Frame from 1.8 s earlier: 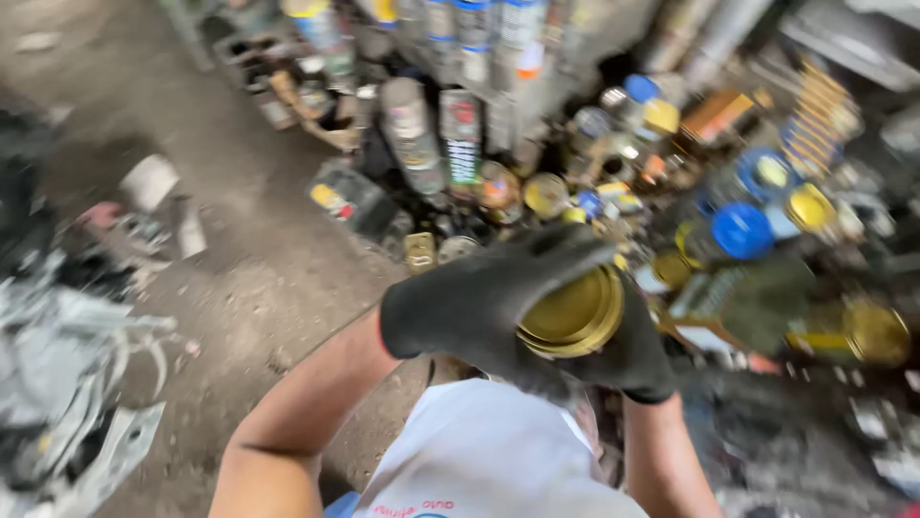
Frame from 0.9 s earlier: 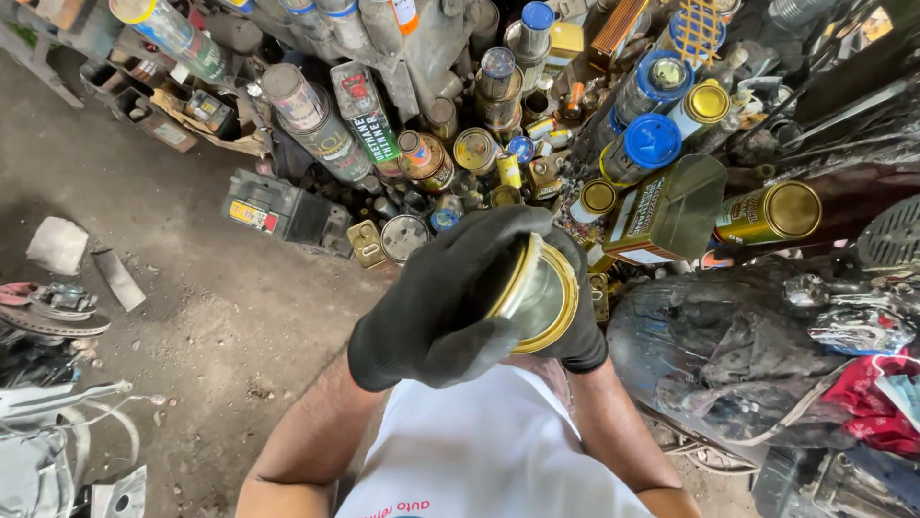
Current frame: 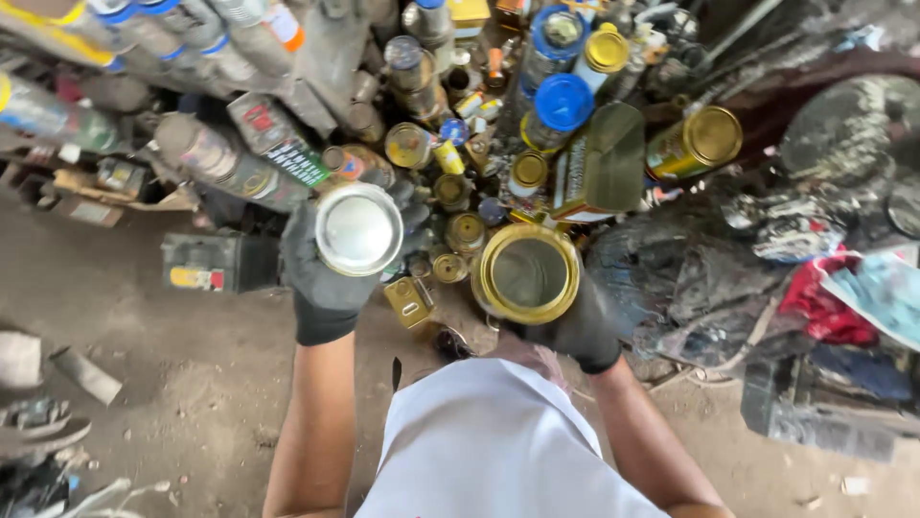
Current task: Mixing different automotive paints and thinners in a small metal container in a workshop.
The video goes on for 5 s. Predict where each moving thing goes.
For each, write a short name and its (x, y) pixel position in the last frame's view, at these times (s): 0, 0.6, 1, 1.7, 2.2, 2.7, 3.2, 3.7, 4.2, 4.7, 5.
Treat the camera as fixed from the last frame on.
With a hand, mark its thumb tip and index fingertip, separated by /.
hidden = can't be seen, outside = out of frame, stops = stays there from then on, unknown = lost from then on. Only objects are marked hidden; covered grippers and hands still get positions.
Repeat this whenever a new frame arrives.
round gold paint can with light blue label: (526, 273) (627, 227) (659, 183) (630, 186) (462, 213) (283, 247) (295, 259) (419, 222) (423, 237) (372, 282) (305, 291)
round gold lid with silver underside: (358, 229) (539, 126) (546, 125) (566, 102) stops
left hand: (297, 208)/(370, 181) (508, 122)/(513, 125) (520, 121)/(512, 127) (489, 121)/(499, 139) (394, 223)/(417, 199) (237, 287)/(229, 236) (262, 300)/(264, 253) (304, 319)/(333, 296) (312, 310)/(332, 283) (333, 299)/(351, 266) (268, 335)/(279, 289)
right hand: (496, 318)/(506, 243) (596, 262)/(635, 203) (618, 228)/(696, 133) (596, 227)/(646, 151) (447, 253)/(461, 152) (306, 324)/(295, 184) (281, 350)/(293, 200) (416, 270)/(437, 170) (427, 283)/(428, 181) (383, 343)/(314, 231) (326, 359)/(256, 232)

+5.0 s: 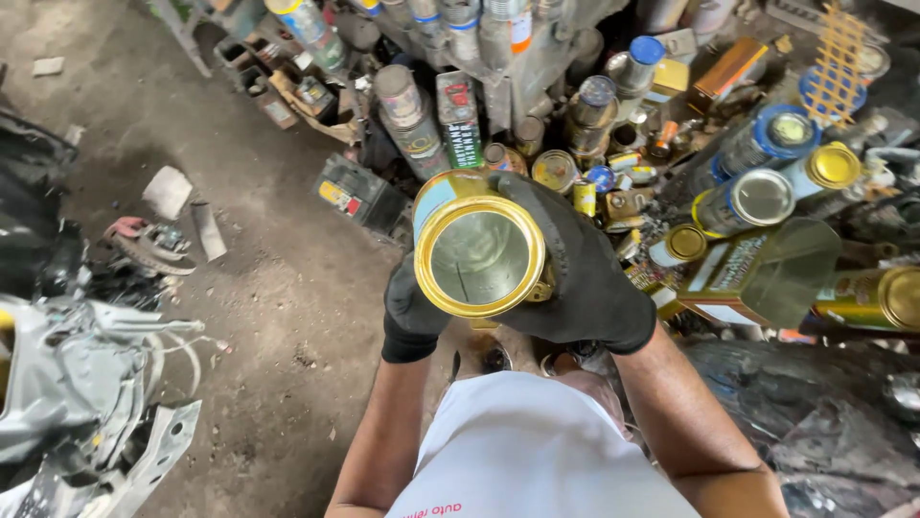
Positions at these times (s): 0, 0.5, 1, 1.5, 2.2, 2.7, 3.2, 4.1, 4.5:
round gold paint can with light blue label: (476, 249) (449, 247) (486, 253) (643, 303) (625, 284) (635, 305) (641, 276) (699, 278) (721, 277)
cut-open rectangular thinner tin: (762, 273) (762, 273) (762, 273) (762, 273) (762, 273) (762, 273) (762, 273) (818, 324) (795, 353)
left hand: (412, 270)/(436, 238) (388, 264)/(393, 215) (423, 263)/(435, 212) (521, 320)/(519, 276) (632, 332)/(630, 244) (630, 352)/(634, 249) (647, 330)/(660, 244) (683, 328)/(726, 262) (706, 327)/(743, 251)
right hand: (486, 310)/(509, 183) (469, 314)/(487, 200) (470, 318)/(530, 209) (610, 342)/(679, 266) (590, 341)/(660, 248) (599, 378)/(696, 260) (681, 348)/(773, 374) (779, 338)/(853, 370) (770, 377)/(836, 395)

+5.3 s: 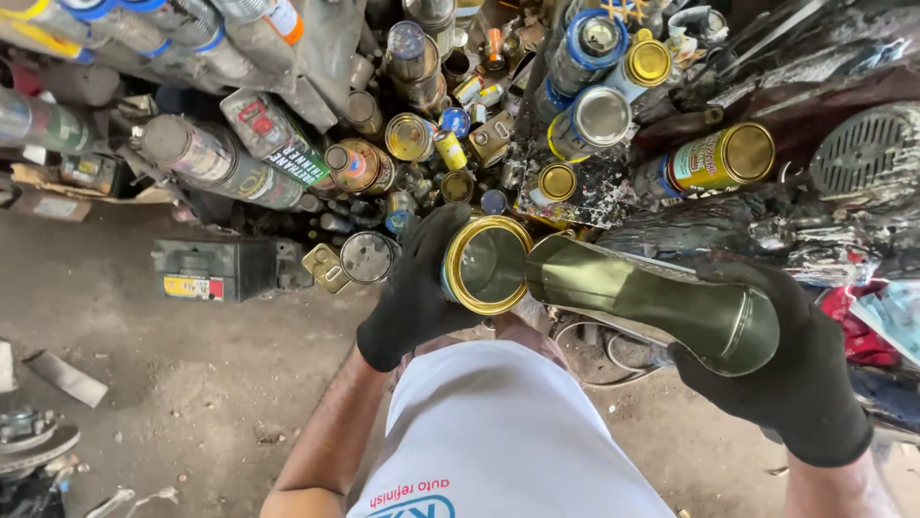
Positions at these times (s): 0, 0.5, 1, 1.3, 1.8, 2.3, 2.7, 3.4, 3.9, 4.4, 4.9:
round gold paint can with light blue label: (486, 265) (455, 275) (453, 270) (457, 272) (469, 269) (481, 266) (498, 249) (522, 251) (554, 259) (598, 277) (562, 273)
cut-open rectangular thinner tin: (650, 299) (559, 294) (550, 291) (542, 290) (544, 279) (621, 285) (673, 282) (699, 184) (676, 185) (663, 197) (671, 170)
left hand: (493, 303)/(461, 214) (467, 308)/(427, 229) (463, 306)/(431, 231) (471, 310)/(436, 234) (480, 306)/(452, 232) (496, 310)/(467, 221) (517, 299)/(505, 209) (541, 313)/(530, 195) (549, 316)/(548, 191) (578, 327)/(596, 200) (561, 332)/(562, 192)
right hand: (677, 357)/(727, 264) (639, 340)/(656, 247) (634, 332)/(652, 240) (630, 332)/(648, 236) (628, 334)/(646, 245) (658, 348)/(700, 269) (638, 326)/(688, 296) (632, 217)/(685, 213) (605, 225)/(673, 222) (600, 231)/(661, 234) (598, 210)/(660, 214)

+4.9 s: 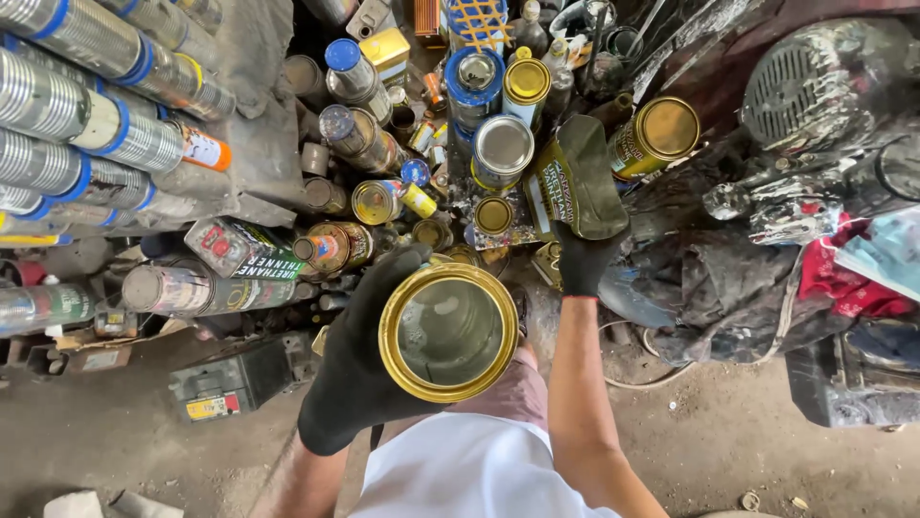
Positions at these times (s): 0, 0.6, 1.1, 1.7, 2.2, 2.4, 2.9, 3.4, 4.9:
round gold paint can with light blue label: (447, 331) (489, 311) (506, 278) (511, 274) (504, 238) (516, 242) (530, 263) (535, 269) (651, 178)
left hand: (470, 386)/(418, 259) (509, 353)/(472, 234) (518, 356)/(478, 225) (392, 299)/(409, 246) (331, 313)/(343, 282) (339, 313)/(348, 282) (347, 312)/(357, 287) (373, 324)/(384, 308) (578, 231)/(559, 196)
right hand: (557, 222)/(621, 208) (549, 272)/(572, 231) (484, 367)/(546, 229) (483, 322)/(535, 226) (475, 291)/(531, 191) (483, 296)/(535, 194) (500, 319)/(557, 212) (505, 324)/(559, 223) (649, 211)/(668, 140)

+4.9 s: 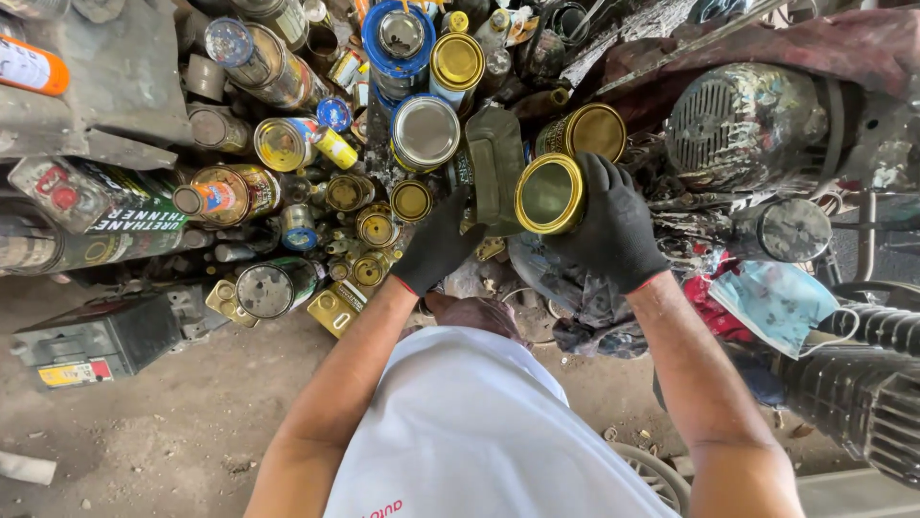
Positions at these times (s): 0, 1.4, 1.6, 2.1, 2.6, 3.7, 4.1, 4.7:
round gold paint can with light blue label: (551, 194) (534, 182) (533, 181) (535, 180) (523, 176) (547, 215) (516, 266) (409, 257)
left hand: (482, 228)/(467, 186) (486, 228)/(469, 189) (487, 228)/(470, 189) (487, 229)/(471, 189) (488, 229)/(465, 192) (455, 260)/(444, 228) (450, 274)/(467, 228) (316, 263)/(327, 181)
right hand: (546, 228)/(571, 157) (548, 218)/(543, 141) (549, 213)/(542, 137) (554, 212)/(541, 140) (541, 211)/(530, 144) (524, 238)/(567, 173) (473, 298)/(565, 224) (375, 298)/(459, 208)

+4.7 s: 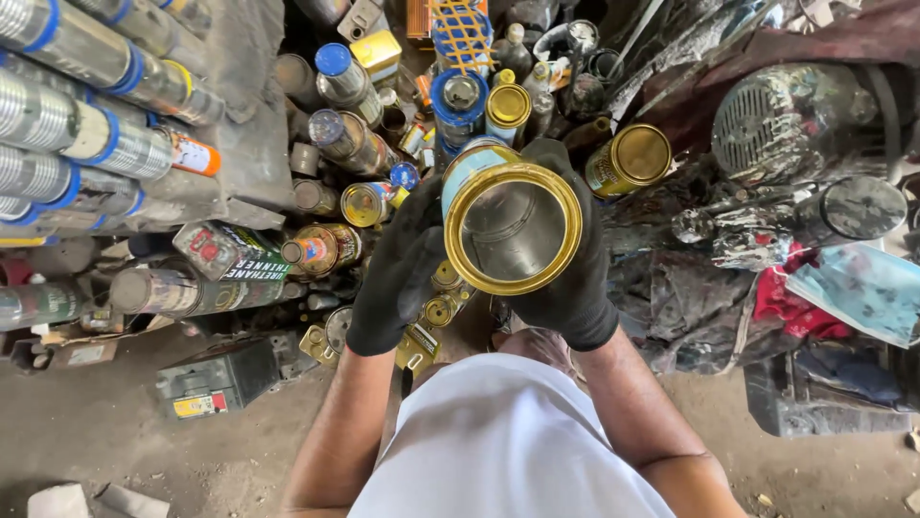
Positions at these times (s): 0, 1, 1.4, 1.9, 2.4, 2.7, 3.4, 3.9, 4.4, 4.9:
round gold paint can with light blue label: (509, 223) (391, 264) (406, 263) (446, 228) (460, 236) (474, 251) (462, 259) (466, 256) (472, 235) (442, 228)
cut-open rectangular thinner tin: (543, 151) (543, 151) (564, 193) (582, 182) (587, 244) (559, 253) (517, 253) (509, 250) (576, 247) (574, 199)
left hand: (438, 232)/(441, 178) (418, 302)/(381, 232) (418, 304)/(401, 241) (468, 272)/(436, 197) (468, 274)/(440, 204) (480, 291)/(450, 220) (471, 296)/(441, 233) (477, 294)/(442, 230) (482, 277)/(454, 207) (464, 275)/(429, 193)
right hand: (482, 260)/(551, 170) (434, 337)/(450, 269) (517, 240)/(599, 218) (567, 231)/(605, 204) (615, 297)/(648, 243) (615, 305)/(633, 242) (596, 291)/(606, 222) (591, 294)/(596, 219) (604, 298)/(644, 246) (565, 235)/(608, 216)

